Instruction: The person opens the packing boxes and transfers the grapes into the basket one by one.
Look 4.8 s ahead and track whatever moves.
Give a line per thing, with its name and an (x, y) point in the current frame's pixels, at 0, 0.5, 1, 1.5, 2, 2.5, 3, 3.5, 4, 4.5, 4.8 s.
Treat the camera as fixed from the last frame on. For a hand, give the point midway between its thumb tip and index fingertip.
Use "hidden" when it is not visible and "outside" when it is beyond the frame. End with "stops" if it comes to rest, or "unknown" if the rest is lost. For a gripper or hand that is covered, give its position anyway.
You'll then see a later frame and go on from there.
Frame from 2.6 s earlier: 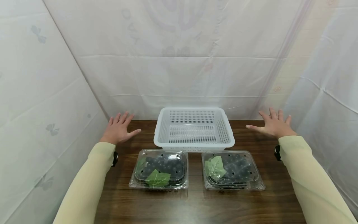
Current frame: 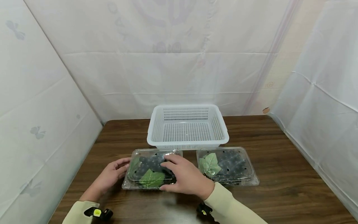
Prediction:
right hand: (156, 177) (153, 177) (148, 179) (144, 179) (140, 179) (138, 178) (137, 176) (135, 178) (135, 178) (133, 177) (131, 176)

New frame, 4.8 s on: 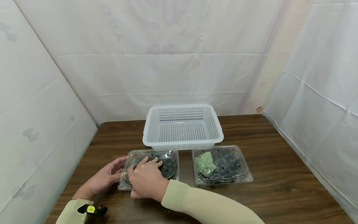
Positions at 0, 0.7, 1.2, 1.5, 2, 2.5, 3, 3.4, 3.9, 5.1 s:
right hand: (127, 177) (124, 176) (124, 177) (128, 176) (135, 179) (145, 178) (156, 178) stops

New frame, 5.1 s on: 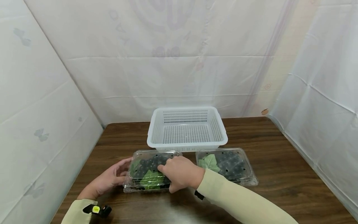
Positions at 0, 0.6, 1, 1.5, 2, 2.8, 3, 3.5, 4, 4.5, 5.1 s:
clear plastic clamshell box: (154, 171) (151, 173) (150, 173) (148, 173) (144, 174) (138, 174) (135, 174) (127, 176) (123, 174) (122, 173) (123, 168)
bunch of dark grapes with green leaves: (155, 172) (151, 175) (150, 176) (149, 177) (145, 178) (140, 179) (138, 179) (131, 180) (127, 179) (126, 179) (122, 178)
left hand: (127, 168) (124, 170) (122, 169) (123, 166) (120, 167) (112, 168) (106, 169) (100, 172) (94, 179) (93, 179) (93, 168)
right hand: (162, 179) (159, 177) (157, 174) (155, 171) (151, 170) (145, 169) (141, 167) (131, 161) (127, 148) (127, 143) (132, 140)

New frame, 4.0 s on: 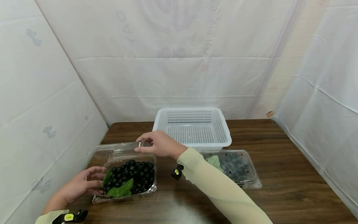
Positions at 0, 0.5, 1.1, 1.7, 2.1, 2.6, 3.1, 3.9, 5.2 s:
clear plastic clamshell box: (126, 173) (126, 171) (127, 166) (127, 170) (126, 170) (127, 174) (127, 175) (130, 177) (137, 178)
bunch of dark grapes with green leaves: (130, 178) (130, 178) (125, 177) (119, 179) (117, 177) (116, 177) (116, 178) (116, 177) (119, 177)
left hand: (99, 177) (98, 177) (98, 165) (104, 156) (113, 151) (121, 150) (120, 148) (93, 167) (96, 167)
right hand: (131, 147) (132, 142) (136, 139) (143, 146) (148, 157) (148, 170) (150, 167) (160, 162) (143, 181)

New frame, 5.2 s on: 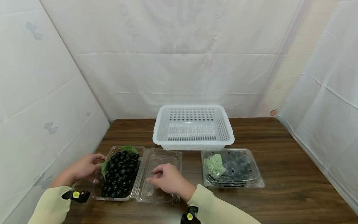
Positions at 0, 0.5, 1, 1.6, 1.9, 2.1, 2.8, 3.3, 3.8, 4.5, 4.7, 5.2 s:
clear plastic clamshell box: (138, 174) (141, 174) (146, 175) (152, 175) stops
bunch of dark grapes with green leaves: (121, 173) (124, 173) (130, 174) (138, 175) (140, 174) (140, 174) (139, 174) (139, 174) stops
left hand: (98, 163) (101, 165) (107, 166) (115, 166) stops
right hand: (145, 177) (138, 177) (144, 179) (150, 179) (153, 180) (153, 179) (145, 169) (139, 169) (134, 170) (138, 161) stops

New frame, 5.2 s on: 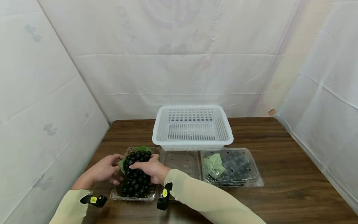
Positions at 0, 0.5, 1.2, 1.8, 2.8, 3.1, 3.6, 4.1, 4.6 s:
bunch of dark grapes with green leaves: (137, 172) (137, 172) (136, 172) (135, 171) (135, 170) (135, 168) (133, 169) (132, 166) (132, 157)
right hand: (136, 160) (136, 160) (135, 161) (134, 158) (133, 156) (133, 155) (131, 155) (131, 152) (132, 144)

